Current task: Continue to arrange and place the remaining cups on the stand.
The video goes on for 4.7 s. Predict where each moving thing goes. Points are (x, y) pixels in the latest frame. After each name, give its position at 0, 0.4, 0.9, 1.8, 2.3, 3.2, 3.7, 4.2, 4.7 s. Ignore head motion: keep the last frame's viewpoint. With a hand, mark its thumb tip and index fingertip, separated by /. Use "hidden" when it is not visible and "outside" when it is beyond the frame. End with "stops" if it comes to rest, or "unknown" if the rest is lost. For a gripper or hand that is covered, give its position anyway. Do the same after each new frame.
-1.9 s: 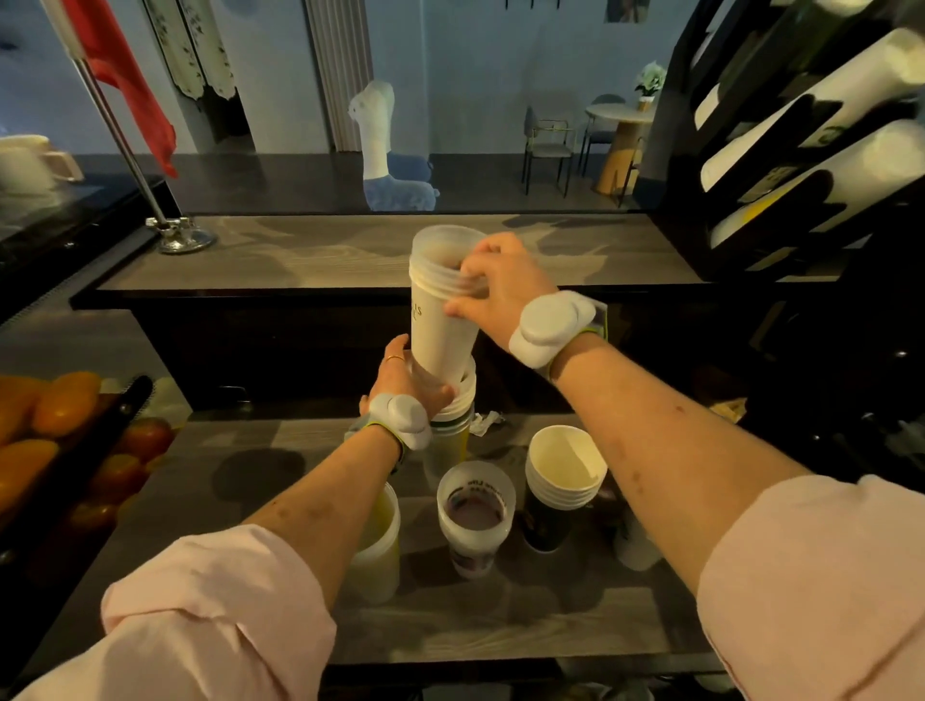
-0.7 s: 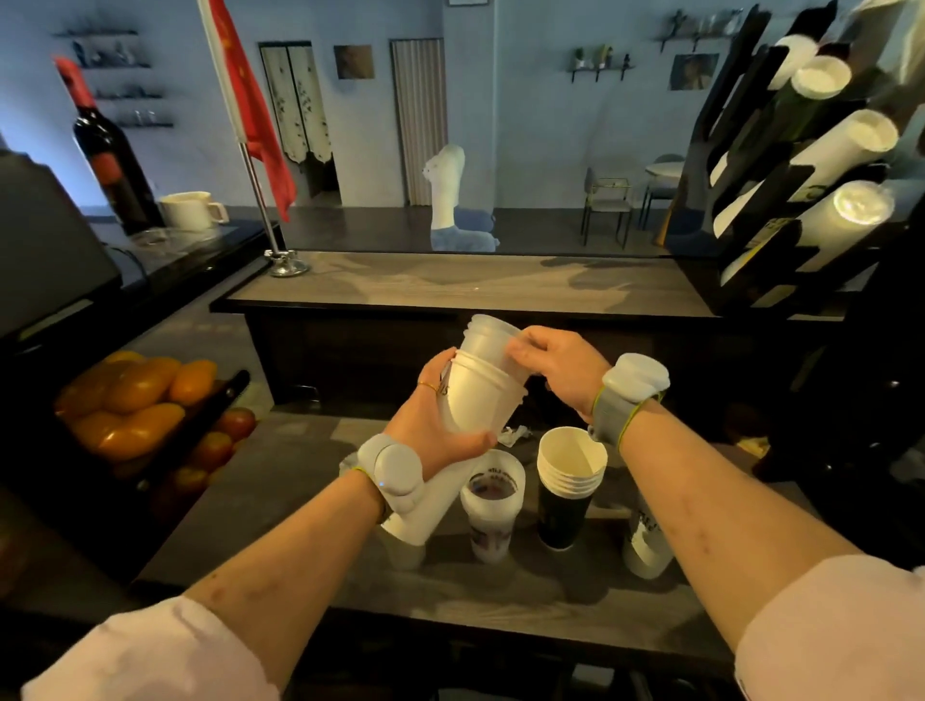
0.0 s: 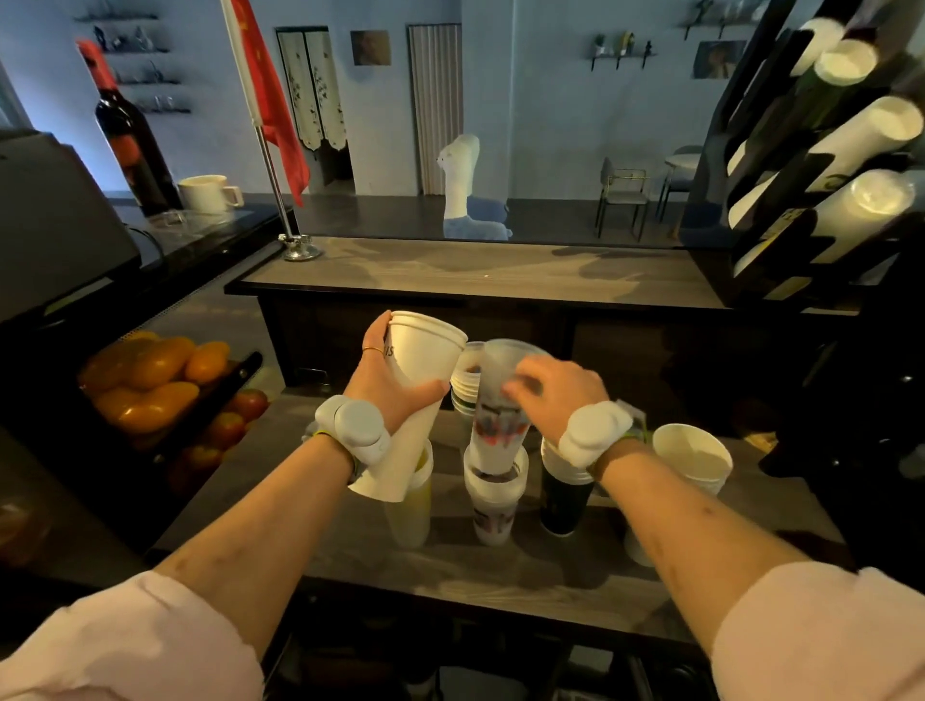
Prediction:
few nested white paper cups: (409, 405) (418, 405) (555, 384) (684, 451) hidden hidden hidden hidden hidden
nested clear cartoon-print cups: (502, 408) (495, 450) hidden hidden hidden hidden hidden hidden hidden
clear cartoon-print cup: (470, 357) (470, 357) (470, 357) (470, 357) (470, 357) (482, 360) (485, 305) (496, 364) (490, 436)
left hand: (446, 383)/(393, 309) (455, 390)/(400, 315) (600, 386)/(537, 290) (647, 443)/(649, 382) (571, 413)/(582, 368) (487, 387)/(461, 335) (481, 389)/(458, 336) (468, 388)/(464, 350) (449, 382)/(455, 350)
right hand: (509, 374)/(512, 384) (493, 480)/(493, 457) (569, 351)/(586, 307) (701, 465)/(694, 456) (608, 386)/(607, 385) (488, 381)/(479, 384) (501, 298)/(497, 299) (510, 336)/(507, 334) (491, 383)/(486, 382)

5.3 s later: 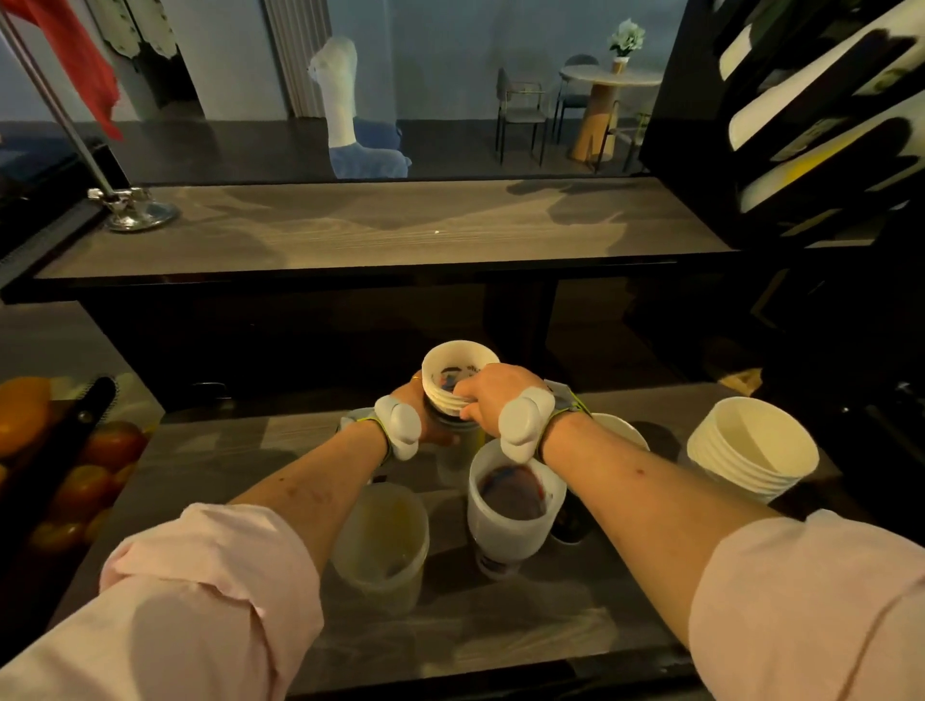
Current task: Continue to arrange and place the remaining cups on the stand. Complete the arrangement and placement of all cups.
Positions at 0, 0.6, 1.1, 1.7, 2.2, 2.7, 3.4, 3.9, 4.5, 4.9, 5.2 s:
clear cartoon-print cup: (457, 376) hidden hidden (574, 378) (567, 413) (538, 503) hidden hidden hidden hidden hidden
few nested green paper cups: (457, 387) (443, 276) (501, 307) (536, 457) (457, 482) (470, 500) (673, 407) (731, 307) (639, 433) (617, 462) hidden
few nested tall frosted cups with yellow print: (455, 451) (423, 327) (413, 514) (484, 694) outside outside (650, 647) (578, 594) (561, 516) (534, 505) (436, 525)
left hand: (460, 438)/(442, 374) (456, 353)/(415, 242) (508, 382)/(465, 236) (544, 529)/(481, 389) (504, 571)/(400, 441) (506, 591)/(409, 442) (671, 472)/(624, 411) (587, 431)/(501, 356) (519, 353)/(417, 310) (492, 345)/(381, 297) (436, 369)/(319, 316)
right hand: (462, 403)/(461, 401) (448, 303)/(456, 314) (528, 241)/(503, 271) (576, 342)/(559, 369) (580, 346)/(562, 364) (535, 431)/(503, 417) (659, 363)/(642, 365) (821, 230)/(797, 244) (632, 423)/(622, 411) (600, 404)/(580, 373) (408, 475)/(401, 367)

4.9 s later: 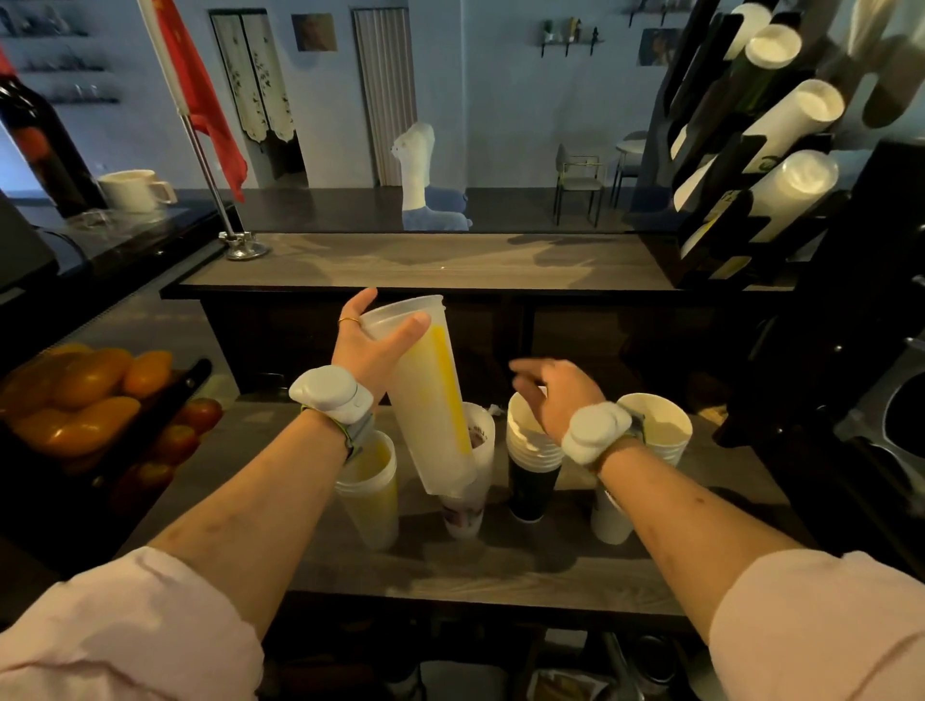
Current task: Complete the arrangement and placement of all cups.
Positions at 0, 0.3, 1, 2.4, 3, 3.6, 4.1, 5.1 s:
stack of tall frosted cups with yellow print: (370, 491) (370, 491) (360, 475) (352, 357) (615, 211) outside outside (802, 172)
few nested tall frosted cups with yellow print: (426, 396) (361, 370) (347, 419) hidden hidden hidden hidden hidden
left hand: (423, 314)/(373, 290) (376, 312)/(327, 284) (361, 442)/(337, 402) (358, 368)/(338, 336) (566, 191)/(542, 170) (842, 118)/(788, 98) (805, 172)/(781, 173) (735, 202)/(739, 193)
right hand: (516, 376)/(513, 360) (363, 374)/(374, 325) (365, 446)/(368, 401) (405, 358)/(387, 307) (688, 270)/(721, 264) outside outside (814, 162)/(874, 86)

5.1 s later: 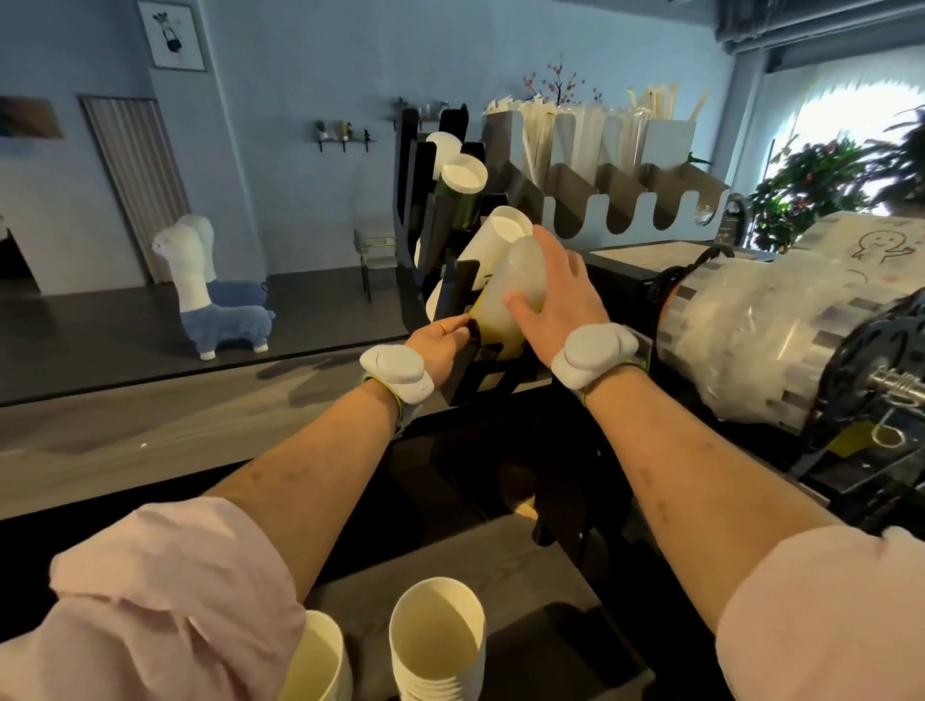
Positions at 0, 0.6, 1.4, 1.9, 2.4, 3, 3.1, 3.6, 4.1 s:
stack of white paper cups: (438, 643) (438, 643) (444, 674) (439, 660) (448, 574) (439, 347) (436, 305) (543, 110) (604, 143)
left hand: (461, 328)/(466, 314) (418, 435)/(440, 434) outside/(437, 618) (466, 686)/(428, 588) (463, 565)/(414, 499) (348, 311)/(296, 305) (331, 271)/(300, 279) (428, 121)/(409, 149) (498, 184)/(501, 205)
right hand: (512, 291)/(538, 220) (447, 409)/(440, 424) (487, 638)/(486, 594) (488, 677)/(472, 606) (509, 603)/(489, 547) (523, 404)/(592, 336) (524, 348)/(601, 273) (615, 66)/outside (665, 37)/outside

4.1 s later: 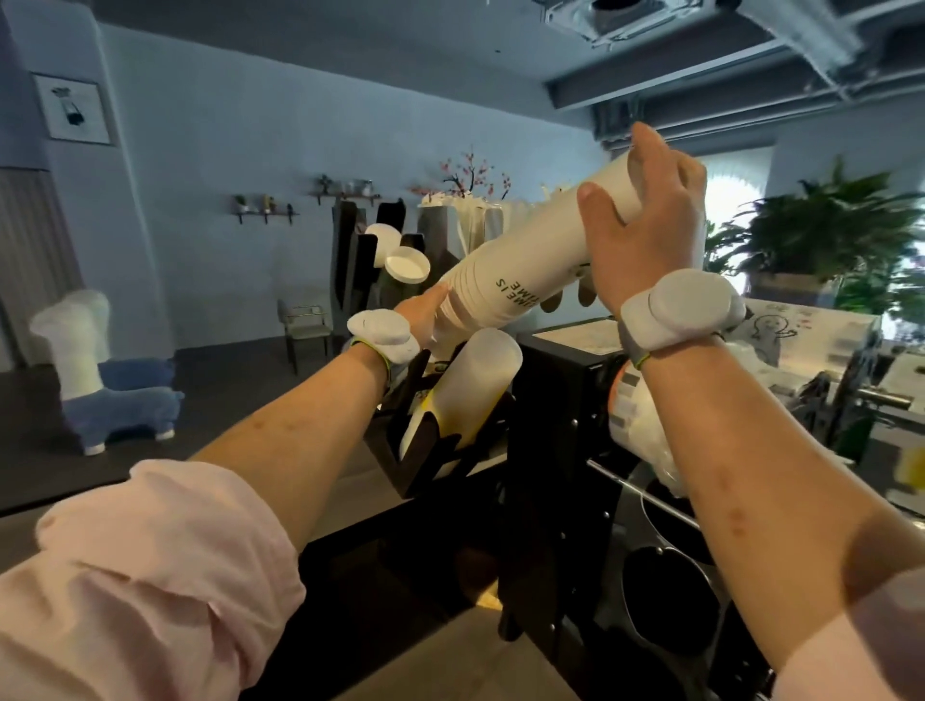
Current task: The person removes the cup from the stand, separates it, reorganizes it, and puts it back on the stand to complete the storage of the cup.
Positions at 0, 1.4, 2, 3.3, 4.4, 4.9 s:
stack of white paper cups: (542, 250) (434, 295) (431, 335) (450, 308) stops
stack of green paper cups: outside outside outside outside (436, 158) (426, 206)
left hand: (445, 283)/(447, 299) (387, 301)/(395, 310) (355, 335)/(373, 346) (311, 691)/(298, 600) (373, 165)/(365, 222) (386, 230)/(382, 273)
right hand: (594, 179)/(646, 118) (454, 267)/(449, 240) (436, 297)/(449, 246) outside/(307, 660) (452, 102)/(488, 38) (420, 146)/(442, 89)

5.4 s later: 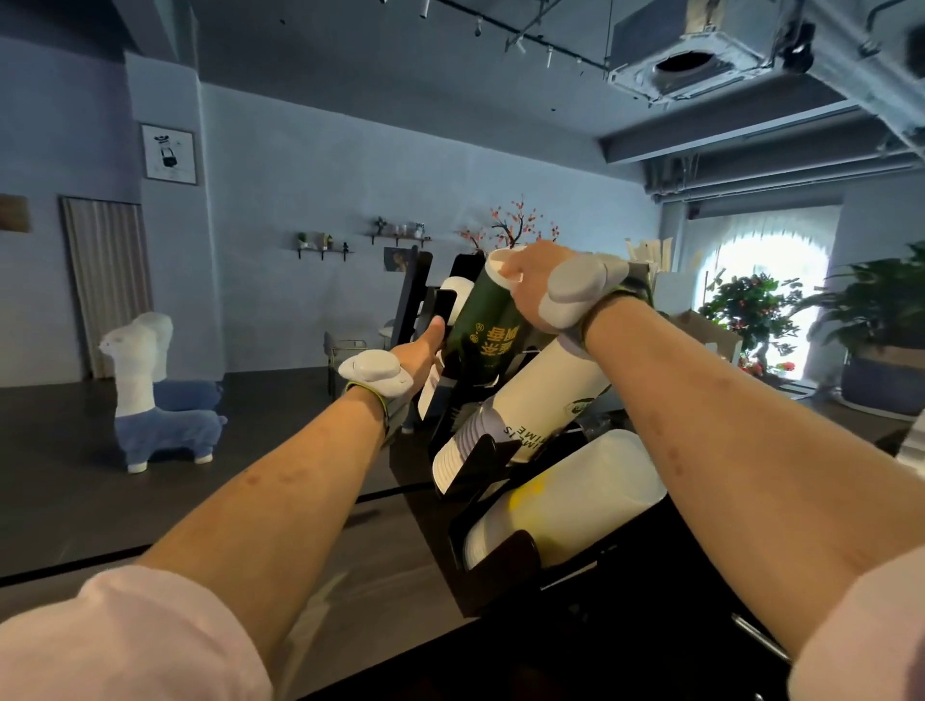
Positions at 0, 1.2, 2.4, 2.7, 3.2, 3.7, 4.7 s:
stack of clear cartoon-print cups: outside outside outside (334, 421) (476, 173) (497, 211) (483, 209)
left hand: (447, 308)/(448, 356) outside outside (177, 356)/(198, 363) (387, 178)/(390, 232) (441, 249)/(450, 265) (435, 240)/(443, 269)
right hand: (516, 282)/(506, 268) outside outside (363, 541)/(457, 470) (499, 123)/(525, 77) (509, 156)/(521, 124) (494, 142)/(510, 107)

